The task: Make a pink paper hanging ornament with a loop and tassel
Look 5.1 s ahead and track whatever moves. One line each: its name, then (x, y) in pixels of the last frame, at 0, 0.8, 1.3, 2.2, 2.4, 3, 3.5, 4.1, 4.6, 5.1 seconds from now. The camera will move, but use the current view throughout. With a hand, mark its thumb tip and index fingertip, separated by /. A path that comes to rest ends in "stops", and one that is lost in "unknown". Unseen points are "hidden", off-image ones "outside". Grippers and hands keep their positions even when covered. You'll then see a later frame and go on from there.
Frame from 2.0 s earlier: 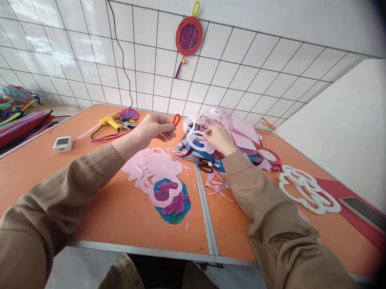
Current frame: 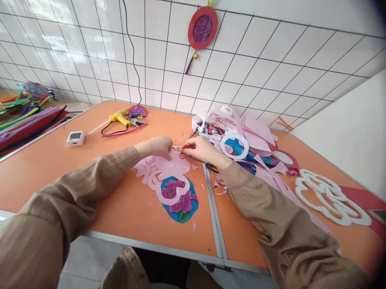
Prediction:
red pipe cleaner loop: (186, 148) (193, 134) (195, 130) (194, 131) (196, 130) (198, 132) (193, 134) (197, 141) (200, 137) (200, 140)
solid pink paper cutout: (173, 164) (178, 148) (181, 151) (183, 152) (182, 152) (184, 153) (182, 155) (180, 163) (186, 157) (191, 157)
left hand: (168, 158)/(168, 155) (176, 142)/(178, 139) (182, 141)/(178, 141) (189, 137)/(184, 139) (188, 138)/(183, 141) (190, 140)/(184, 144) (192, 141)/(182, 144) (197, 149)/(196, 144) (192, 142)/(189, 139) (197, 147)/(192, 144)
right hand: (182, 151)/(187, 154) (186, 133)/(191, 136) (188, 129)/(194, 138) (188, 133)/(189, 130) (189, 127)/(193, 133) (197, 133)/(195, 129) (191, 138)/(191, 138) (195, 137)/(198, 142) (196, 135)/(204, 132) (195, 135)/(201, 135)

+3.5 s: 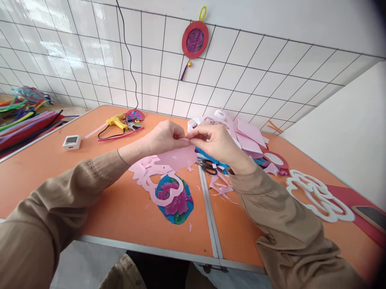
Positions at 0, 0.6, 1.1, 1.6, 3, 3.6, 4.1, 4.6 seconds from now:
red pipe cleaner loop: (188, 137) (191, 143) (195, 139) (195, 143) hidden hidden hidden hidden
solid pink paper cutout: (178, 157) (176, 165) (182, 159) (186, 159) (166, 175) (153, 164) (162, 176) (181, 182)
yellow hot glue gun: (116, 121) (116, 121) (116, 121) (116, 121) (116, 121) (110, 116) (169, 76) (212, 85)
left hand: (187, 143)/(178, 146) (191, 150)/(190, 146) (187, 144)/(184, 142) (192, 149)/(187, 146) (187, 163)/(162, 158) (176, 153)/(154, 148) (184, 166)/(165, 157) (198, 166)/(176, 163)
right hand: (186, 140)/(186, 141) (189, 139)/(192, 144) (191, 138)/(198, 135) (189, 138)/(195, 138) (155, 137)/(156, 135) (108, 122)/(111, 117) (159, 88)/(162, 82) (198, 89)/(193, 91)

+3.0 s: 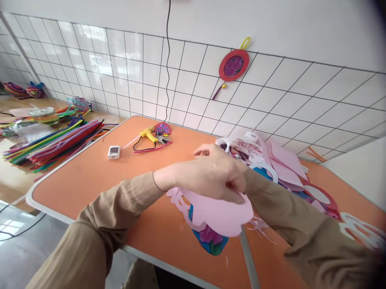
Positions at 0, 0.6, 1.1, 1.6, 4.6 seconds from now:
solid pink paper cutout: (220, 210) (209, 197) (214, 208) (230, 217) (209, 144)
yellow hot glue gun: (148, 134) (144, 128) (212, 100) (264, 117) (240, 141)
left hand: (241, 201)/(219, 194) (231, 189)/(211, 182) (236, 202)/(217, 190) (248, 202)/(223, 194) (210, 126)/(204, 134)
right hand: (188, 154)/(188, 152) (142, 133)/(145, 129) (202, 112)/(203, 105) (249, 122)/(238, 120) (221, 145)/(229, 157)

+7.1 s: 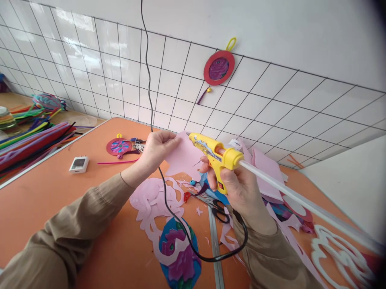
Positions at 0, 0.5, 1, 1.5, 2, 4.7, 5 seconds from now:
solid pink paper cutout: (184, 157) (184, 156) (185, 156) (186, 156) (188, 154) (144, 104) (167, 118)
yellow hot glue gun: (215, 154) (214, 155) (216, 154) (218, 153) (234, 152) hidden hidden
left hand: (183, 139)/(179, 144) (186, 139)/(180, 144) (188, 138)/(180, 143) (188, 139)/(181, 143) (188, 138)/(178, 144) (120, 82)/(118, 88) (152, 98)/(147, 107)
right hand: (219, 165)/(209, 182) (217, 166)/(207, 180) (216, 163)/(208, 175) (217, 163)/(206, 170) (228, 166)/(217, 169) unknown

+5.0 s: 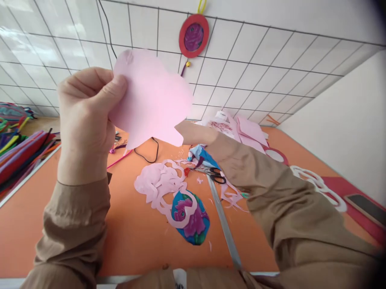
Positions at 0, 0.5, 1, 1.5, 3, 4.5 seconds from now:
red pipe cleaner loop: (186, 171) (186, 171) (190, 170) (186, 172) (231, 139) (219, 145)
solid pink paper cutout: (152, 98) (183, 142) (181, 141) (179, 141) (194, 164) (198, 168)
left hand: (132, 79)/(128, 89) (185, 128)/(179, 133) (180, 127)/(175, 132) (177, 127)/(175, 131) (195, 145)/(194, 151) (201, 150)/(197, 154)

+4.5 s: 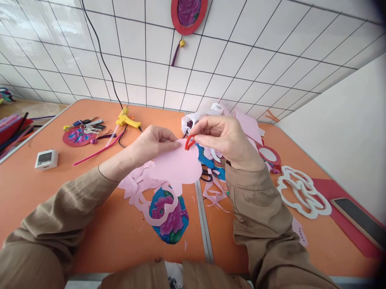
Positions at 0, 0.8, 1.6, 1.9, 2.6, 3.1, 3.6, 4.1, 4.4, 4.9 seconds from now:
red pipe cleaner loop: (190, 142) (189, 141) (186, 144) (185, 144) (179, 144) (180, 142) (177, 139) stops
solid pink paper cutout: (178, 165) (184, 165) (186, 169) (186, 170) (184, 171) (184, 171) (182, 168) (179, 167) stops
left hand: (182, 146)/(179, 149) (183, 154)/(181, 149) (182, 160)/(184, 153) (184, 163)/(190, 154) (199, 154)/(182, 156) (199, 155)/(181, 156) (196, 152)/(179, 154) (193, 150)/(179, 153) stops
right hand: (189, 140)/(192, 138) (190, 138)/(189, 137) (192, 140)/(188, 139) (192, 140)/(188, 140) (189, 141)/(185, 139) (187, 138)/(184, 137) (184, 136)/(181, 133) (184, 140)/(175, 134) (184, 138)/(178, 138) (184, 141)/(174, 138)

